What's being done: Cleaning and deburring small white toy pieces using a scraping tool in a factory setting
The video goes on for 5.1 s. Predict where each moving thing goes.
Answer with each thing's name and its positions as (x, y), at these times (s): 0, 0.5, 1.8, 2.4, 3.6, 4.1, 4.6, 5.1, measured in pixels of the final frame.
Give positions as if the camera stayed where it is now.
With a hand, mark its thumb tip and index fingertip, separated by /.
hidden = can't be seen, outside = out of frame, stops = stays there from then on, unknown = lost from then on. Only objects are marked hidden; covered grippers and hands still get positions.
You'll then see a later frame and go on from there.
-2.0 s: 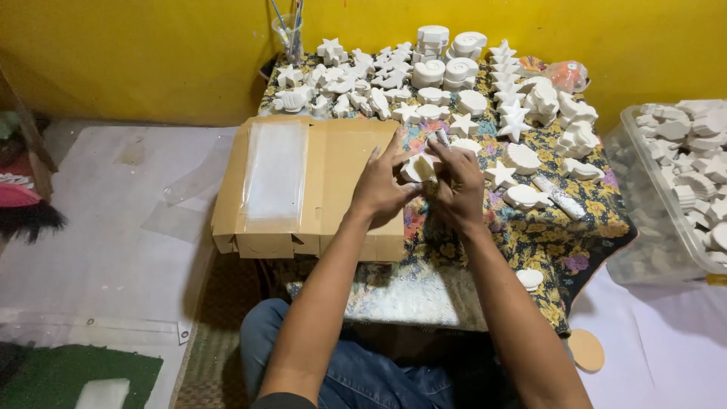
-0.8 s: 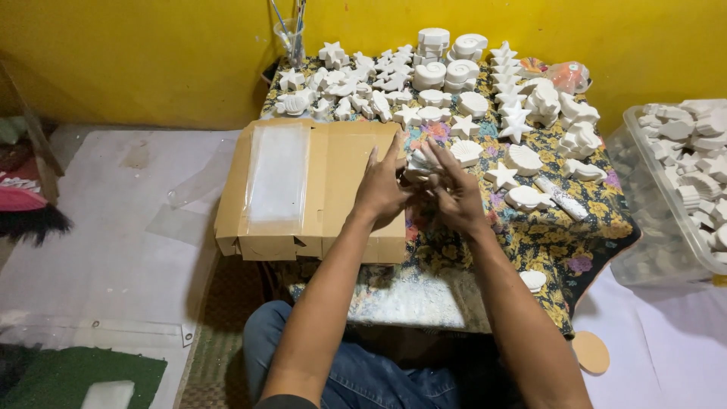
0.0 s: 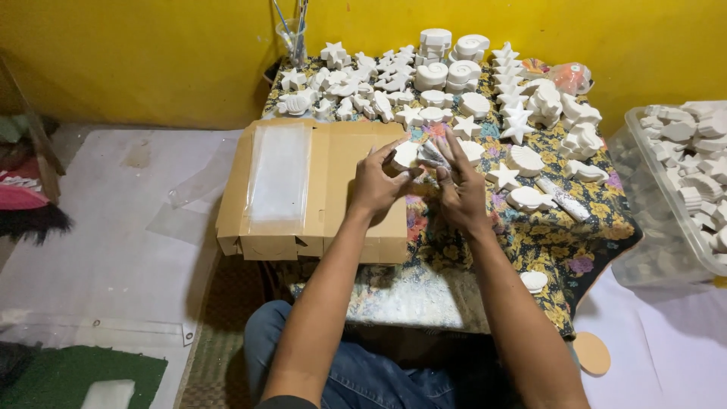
rolled sandpaper scraping tool: (432, 155) (440, 155) (425, 162) (420, 166) (457, 161) (451, 154) (447, 161) (439, 170)
left hand: (415, 178)/(407, 143) (413, 182)/(405, 149) (416, 184)/(406, 143) (410, 185)/(405, 149) (427, 188)/(411, 149) (426, 185)/(409, 150) (426, 186)/(410, 149) (402, 160)/(408, 139)
right hand: (435, 164)/(447, 124) (442, 166)/(455, 128) (420, 178)/(417, 162) (422, 181)/(413, 172) (450, 161)/(446, 148) (468, 147)/(453, 140) (441, 161)/(438, 145) (432, 164)/(429, 147)

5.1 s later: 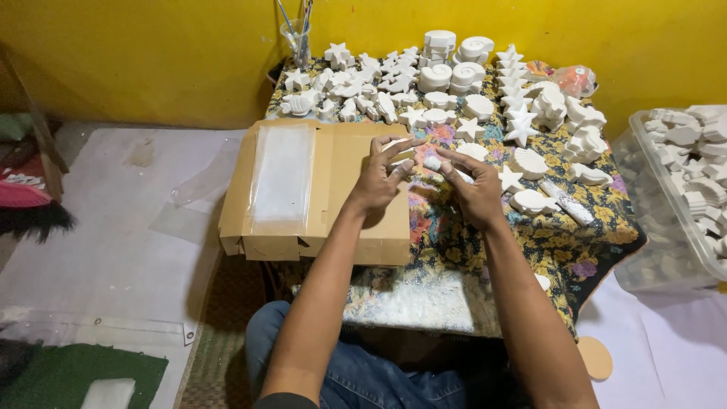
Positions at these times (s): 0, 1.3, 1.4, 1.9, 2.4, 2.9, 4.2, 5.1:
left hand: (410, 159)/(416, 138) (429, 177)/(420, 168) (430, 177)/(421, 168) (422, 166)/(417, 165) (426, 170)/(416, 163) (422, 163)/(410, 159) (426, 166)/(418, 171) (421, 165)/(414, 168)
right hand: (440, 164)/(437, 146) (430, 172)/(432, 172) (432, 172)/(432, 171) (427, 173)/(427, 167) (426, 174)/(427, 167) (429, 171)/(430, 167) (435, 165)/(431, 162) (428, 170)/(428, 164)

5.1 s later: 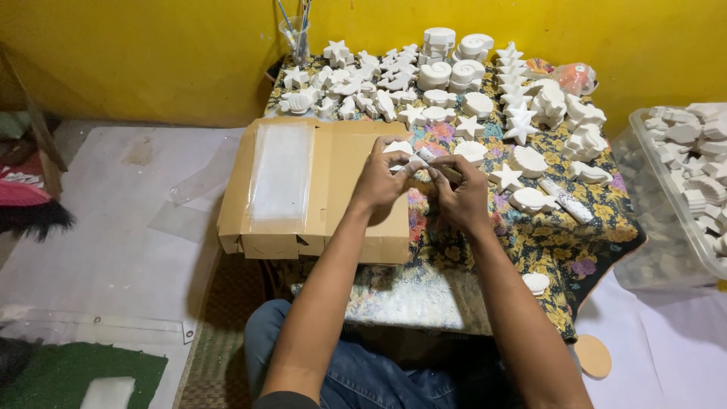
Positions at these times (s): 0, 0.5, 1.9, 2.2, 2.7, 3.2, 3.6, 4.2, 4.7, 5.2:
left hand: (420, 164)/(412, 167) (419, 170)/(412, 168) (432, 179)/(416, 170) (439, 178)/(417, 170) (417, 150)/(410, 169) (419, 157)/(413, 165) (427, 176)/(416, 165) stops
right hand: (427, 169)/(427, 164) (437, 166)/(436, 164) (450, 156)/(440, 159) (443, 158)/(435, 164) (440, 163)/(434, 175) (438, 164)/(433, 175) (434, 159)/(433, 159) (426, 166)/(430, 158) stops

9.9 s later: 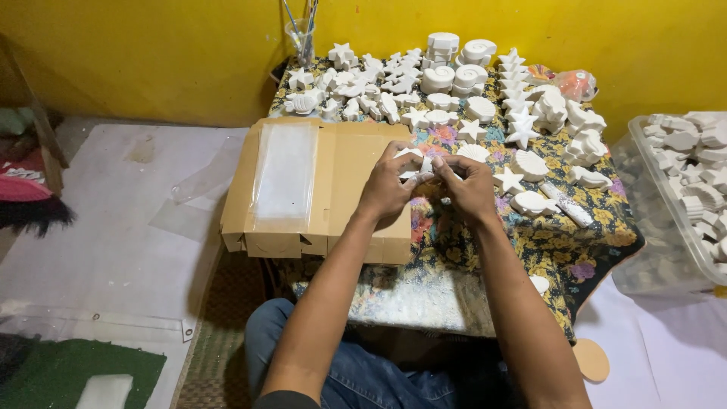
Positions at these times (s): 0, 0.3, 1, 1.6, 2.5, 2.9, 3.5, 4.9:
white shell-shaped toy piece: (409, 157) (412, 157) (411, 157) (413, 158) (404, 152) (400, 153) (405, 161) (421, 167)
rolled sandpaper scraping tool: (431, 166) (433, 173) (430, 173) (433, 176) (438, 172) (434, 166) (454, 154) (438, 157)
left hand: (428, 177)/(423, 168) (432, 181)/(430, 172) (426, 180)/(425, 176) (419, 182)/(425, 178) (432, 176)/(423, 172) (428, 166)/(421, 165) (430, 181)/(412, 148) (437, 194)/(425, 153)
right hand: (433, 159)/(431, 164) (438, 163)/(433, 166) (434, 165)/(431, 170) (431, 169)/(430, 172) (459, 157)/(444, 145) (463, 151)/(456, 158) (449, 161)/(452, 151) (442, 168)/(435, 150)

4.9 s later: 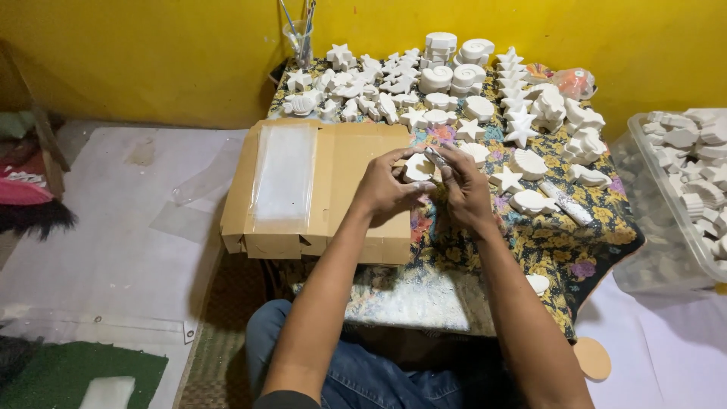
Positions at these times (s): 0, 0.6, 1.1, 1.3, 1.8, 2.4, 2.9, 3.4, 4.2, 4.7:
rolled sandpaper scraping tool: (436, 157) (463, 157) (456, 155) (450, 157) (428, 166) (424, 180) (428, 175) (427, 174) (427, 161) (430, 168)
right hand: (441, 168)/(434, 150) (465, 162)/(457, 142) (463, 160)/(458, 146) (457, 160)/(450, 148) (427, 182)/(421, 162) (433, 179)/(418, 171) (429, 178)/(422, 164) (433, 182)/(420, 166) (439, 174)/(424, 156) (444, 182)/(427, 162)

